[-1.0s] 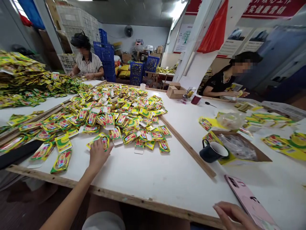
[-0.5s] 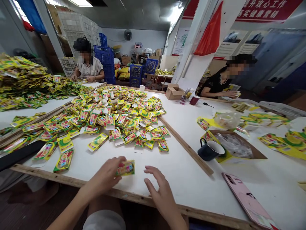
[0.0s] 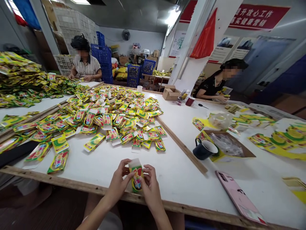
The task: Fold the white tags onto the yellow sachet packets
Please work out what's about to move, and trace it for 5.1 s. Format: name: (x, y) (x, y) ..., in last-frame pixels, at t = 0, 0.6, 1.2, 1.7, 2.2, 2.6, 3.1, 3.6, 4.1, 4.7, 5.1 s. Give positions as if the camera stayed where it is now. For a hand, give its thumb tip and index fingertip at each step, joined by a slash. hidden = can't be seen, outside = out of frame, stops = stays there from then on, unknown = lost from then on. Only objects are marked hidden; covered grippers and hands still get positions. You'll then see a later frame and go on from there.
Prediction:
yellow sachet packet: (136, 176) (146, 181) (144, 181) (147, 184) hidden hidden hidden hidden hidden hidden hidden
yellow sachet packet: (136, 142) (136, 142) (136, 142) (136, 142) (137, 146) (149, 165) (144, 179) (141, 182) (139, 183) (140, 184) hidden
left hand: (134, 171)/(131, 162) (145, 172)/(148, 168) (144, 170)/(145, 170) (143, 169)/(145, 169) (134, 156)/(136, 149) (139, 170)/(142, 160) (142, 166)/(139, 155) (139, 170)/(139, 169) (139, 169)/(139, 169) (139, 170)/(140, 170) (128, 144)/(130, 137)
right hand: (141, 177)/(144, 167) (152, 172)/(150, 172) (149, 169)/(147, 170) (156, 176)/(153, 176) unknown

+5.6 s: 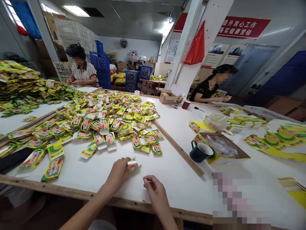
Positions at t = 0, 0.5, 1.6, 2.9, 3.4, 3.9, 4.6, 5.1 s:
yellow sachet packet: (132, 165) (133, 179) (130, 186) hidden hidden hidden hidden hidden
yellow sachet packet: (111, 141) (111, 141) (111, 141) (111, 142) (131, 174) (131, 185) stops
left hand: (129, 166)/(132, 163) (134, 171)/(131, 163) (132, 174)/(134, 173) (114, 143)/(119, 142) (132, 164)/(133, 168) (133, 173)/(129, 166) (132, 176)/(134, 174) (132, 172)/(133, 173)
right hand: (144, 179)/(144, 181) (140, 174)/(144, 170) (137, 175)/(134, 173) unknown

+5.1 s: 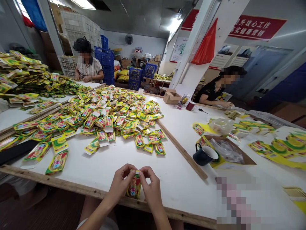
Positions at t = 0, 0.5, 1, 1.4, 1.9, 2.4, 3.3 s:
yellow sachet packet: (134, 185) (143, 188) hidden hidden hidden hidden hidden
yellow sachet packet: (139, 141) (139, 141) (140, 138) (144, 146) (140, 165) (137, 184) (137, 186)
left hand: (136, 171)/(137, 172) (136, 173)/(138, 169) (143, 140)/(135, 134) (144, 151)/(139, 142) (138, 167)/(136, 155) (138, 176)/(140, 173) (138, 175)/(139, 174)
right hand: (140, 172)/(139, 174) (153, 180)/(150, 181) (166, 193)/(165, 197) (153, 170)/(152, 171) (144, 166)/(147, 158) (143, 174)/(140, 175) (142, 176)/(140, 175)

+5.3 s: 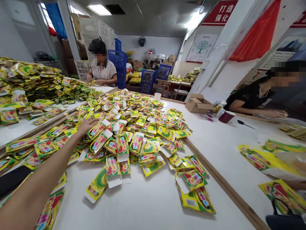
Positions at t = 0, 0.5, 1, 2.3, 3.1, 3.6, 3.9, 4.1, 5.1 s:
yellow sachet packet: (122, 147) (148, 187) outside outside outside outside outside outside outside
yellow sachet packet: hidden (119, 167) outside stops
yellow sachet packet: hidden hidden (174, 205) (184, 228) stops
yellow sachet packet: (100, 142) (105, 189) outside outside stops
left hand: (98, 121)/(100, 120) (124, 146)/(122, 139) (165, 185)/(161, 167) outside unknown

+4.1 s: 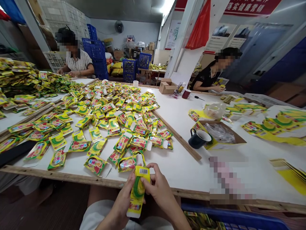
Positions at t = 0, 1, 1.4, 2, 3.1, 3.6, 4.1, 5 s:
yellow sachet packet: (138, 192) (138, 190) (146, 190) (163, 178) (155, 172) (156, 176) (155, 177) hidden
yellow sachet packet: (127, 164) (127, 164) (127, 164) (127, 164) (127, 164) (127, 164) (127, 164) (146, 173)
right hand: (142, 178)/(146, 170) (142, 175)/(144, 170) (155, 180)/(146, 170) (164, 178)/(163, 173) (162, 165)/(163, 158) (161, 171)/(158, 169) (161, 171)/(159, 168) unknown

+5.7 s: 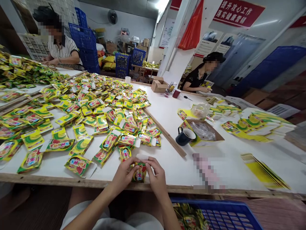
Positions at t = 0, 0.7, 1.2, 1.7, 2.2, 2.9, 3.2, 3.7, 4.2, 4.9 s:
yellow sachet packet: (125, 153) (125, 153) (125, 153) (131, 163) (131, 170) (129, 172) (129, 170) (139, 173) hidden hidden
yellow sachet packet: (128, 139) (128, 139) (128, 139) (128, 139) (128, 139) (128, 139) (128, 139) (128, 139) (131, 141) (133, 171)
left hand: (138, 166)/(141, 162) (139, 163)/(140, 163) (132, 167)/(140, 163) (126, 165)/(133, 153) (130, 168)/(129, 156) (131, 162)/(133, 162) (131, 158)/(132, 158) (129, 159)/(133, 155) (132, 148)/(131, 133) (132, 163)/(137, 159)
right hand: (146, 164)/(143, 162) (144, 163)/(142, 163) (150, 170)/(147, 169) (170, 186)/(169, 184) (139, 168)/(140, 162) (135, 164)/(133, 161) (136, 158)/(135, 159) (149, 166)/(146, 165) (173, 182)/(172, 178) (140, 162)/(137, 161)

